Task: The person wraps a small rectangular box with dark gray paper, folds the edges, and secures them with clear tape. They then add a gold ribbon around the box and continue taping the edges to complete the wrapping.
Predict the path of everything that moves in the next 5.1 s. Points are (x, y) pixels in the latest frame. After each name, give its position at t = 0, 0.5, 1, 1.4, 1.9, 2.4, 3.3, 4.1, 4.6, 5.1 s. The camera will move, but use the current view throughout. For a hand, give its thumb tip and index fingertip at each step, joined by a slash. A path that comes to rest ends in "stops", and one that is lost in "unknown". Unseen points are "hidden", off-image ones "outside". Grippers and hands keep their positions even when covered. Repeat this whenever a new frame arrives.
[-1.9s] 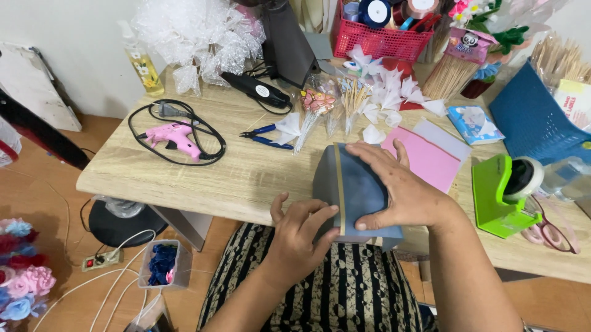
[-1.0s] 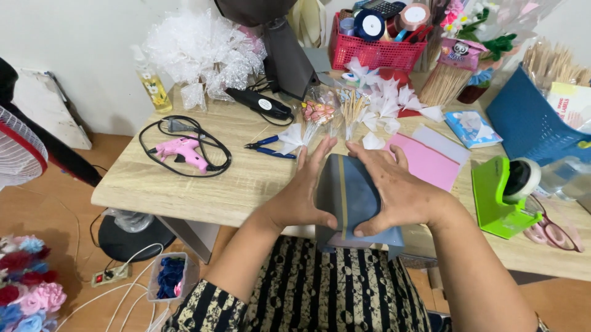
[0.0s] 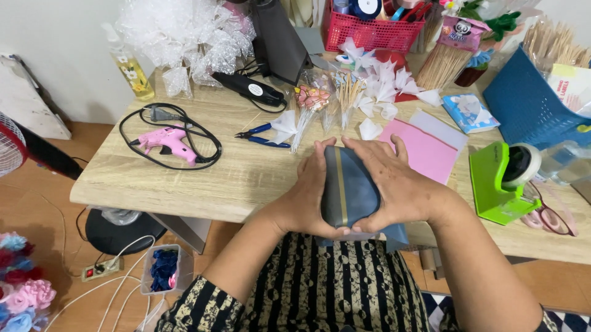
box wrapped in dark gray paper with gold stripe: (356, 192) (355, 194) (353, 196) (356, 192) (352, 166) (351, 166) (350, 167) (331, 167) (330, 169) (346, 169)
left hand: (350, 234)/(315, 143) (349, 241)/(318, 141) (347, 245)/(327, 152) (346, 237)/(320, 151) (365, 209)/(310, 151) (365, 206)/(308, 150) (363, 214)/(304, 155) (358, 211)/(287, 158) (359, 208)/(282, 162) (360, 215)/(296, 161)
right hand: (357, 232)/(343, 139) (359, 235)/(344, 149) (353, 243)/(338, 154) (385, 208)/(396, 130) (578, 201)/outside (527, 184)/(524, 196) (507, 202)/(510, 210) (344, 188)/(326, 166) (342, 190)/(343, 139) (503, 151)/(512, 138)

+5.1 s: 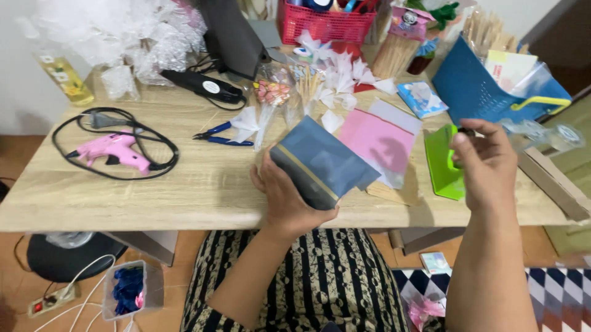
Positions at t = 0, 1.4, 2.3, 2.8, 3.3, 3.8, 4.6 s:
box wrapped in dark gray paper with gold stripe: (321, 164) (323, 169) (321, 175) (318, 173) (316, 170) (306, 177) (310, 169)
left hand: (338, 208)/(273, 160) (340, 207)/(264, 161) (336, 215)/(261, 164) (334, 211)/(252, 169) (325, 212)/(252, 151) (296, 216)/(260, 120) (244, 171)/(228, 149)
right hand: (459, 136)/(465, 123) (440, 190)/(441, 196) (294, 167)/(294, 164) (286, 171)/(287, 121) (366, 129)/(357, 105) (336, 165)/(341, 129) (338, 185)/(365, 151)

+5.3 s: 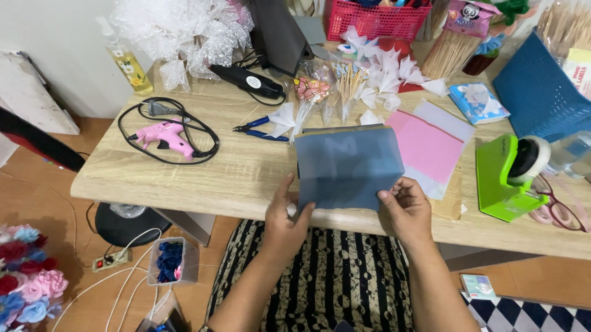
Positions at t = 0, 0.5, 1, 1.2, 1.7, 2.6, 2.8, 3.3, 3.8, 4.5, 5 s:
box wrapped in dark gray paper with gold stripe: (348, 169) (349, 170) (349, 178) (349, 180) (349, 175) (342, 164) (341, 159) stops
green tape dispenser: (509, 176) (509, 176) (509, 176) (509, 176) (509, 176) (509, 176) (509, 176) (500, 164) (498, 157) stops
left hand: (312, 207)/(290, 175) (315, 202)/(304, 181) (321, 193)/(308, 171) (319, 190)/(317, 180) (333, 210)/(337, 185) (342, 201)/(343, 195) (343, 195)/(343, 197) (346, 195)/(346, 194) stops
right hand: (381, 192)/(391, 182) (380, 198)/(389, 183) (398, 189)/(413, 177) (402, 188)/(405, 183) (368, 217)/(371, 195) (398, 194)/(417, 175) (508, 187)/(527, 177) (493, 188)/(560, 178) (550, 162)/(539, 173) (544, 183)/(544, 195) (529, 189)/(524, 193)

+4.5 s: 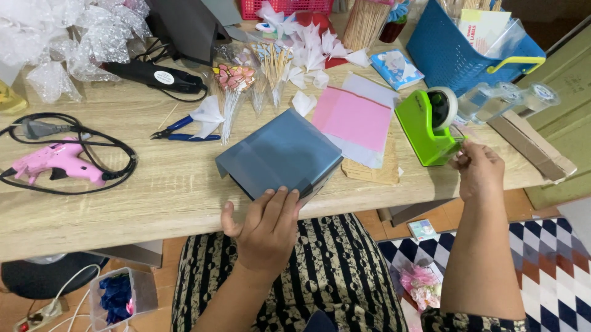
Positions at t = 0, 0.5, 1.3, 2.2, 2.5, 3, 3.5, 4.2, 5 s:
left hand: (299, 195)/(293, 195) (298, 195)/(294, 195) (293, 199)/(295, 195) (294, 202)/(292, 199) (297, 200)/(291, 196) (294, 200)/(290, 196) (293, 199)/(290, 198) (289, 214)/(290, 203) (297, 213)/(298, 204)
right hand: (466, 141)/(467, 153) (456, 150)/(453, 155) (337, 154)/(357, 117) (408, 141)/(432, 130) (462, 126)/(463, 138) (466, 123)/(461, 132) (459, 157)/(458, 162) (325, 187)/(323, 194) (311, 189)/(324, 199)

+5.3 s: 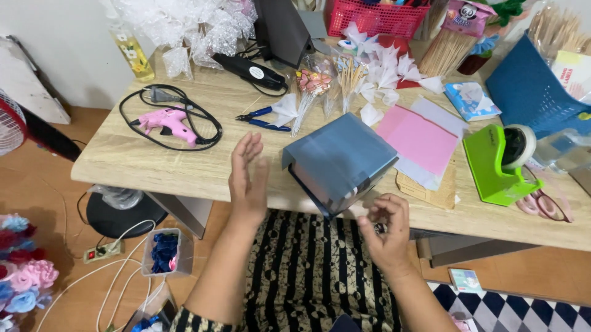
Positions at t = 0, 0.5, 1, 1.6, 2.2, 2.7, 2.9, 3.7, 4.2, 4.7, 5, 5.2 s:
box wrapped in dark gray paper with gold stripe: (340, 163) (345, 163) (371, 175) (365, 164) (359, 168) (354, 172) (353, 172) (350, 174) (351, 172) stops
left hand: (263, 158)/(253, 133) (287, 182)/(284, 145) (337, 209)/(311, 153) (354, 223)/(329, 169) (345, 201)/(329, 159) (350, 211)/(329, 183) (351, 209)/(330, 183) (346, 203)/(336, 203) (353, 207)/(346, 205) (342, 209)/(333, 194) (340, 208)/(338, 198) (339, 208)/(338, 198)
right hand: (360, 214)/(373, 203) (350, 231)/(377, 191) (383, 219)/(414, 177) (393, 180)/(440, 147) (365, 223)/(384, 184) (387, 205)/(405, 187) (384, 200)/(402, 184) (376, 198)/(393, 184) (377, 197)/(393, 183) (352, 248)/(361, 207) (345, 258)/(353, 198) (342, 260)/(350, 197)

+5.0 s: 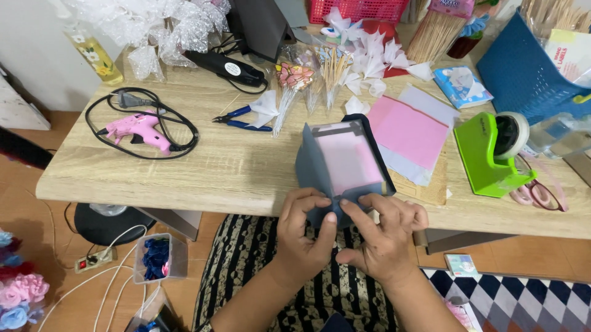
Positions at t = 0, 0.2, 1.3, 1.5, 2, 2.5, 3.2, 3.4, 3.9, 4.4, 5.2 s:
left hand: (329, 214)/(327, 203) (328, 214)/(326, 204) (337, 219)/(339, 212) (335, 218)/(338, 212) (334, 214)/(339, 210) (338, 214)/(340, 210) (338, 208)/(341, 206) (339, 209)/(343, 209) (340, 211)/(346, 209) (341, 209)/(345, 206) (306, 138)/(307, 112)
right hand: (337, 267)/(344, 201) (333, 270)/(340, 200) (373, 253)/(385, 184) (470, 217)/(494, 182) (555, 174)/(556, 172) (524, 162)/(528, 172) (516, 184)/(530, 193) (504, 176)/(505, 178) (355, 190)/(363, 205) (347, 185)/(361, 190) (350, 243)/(356, 234)

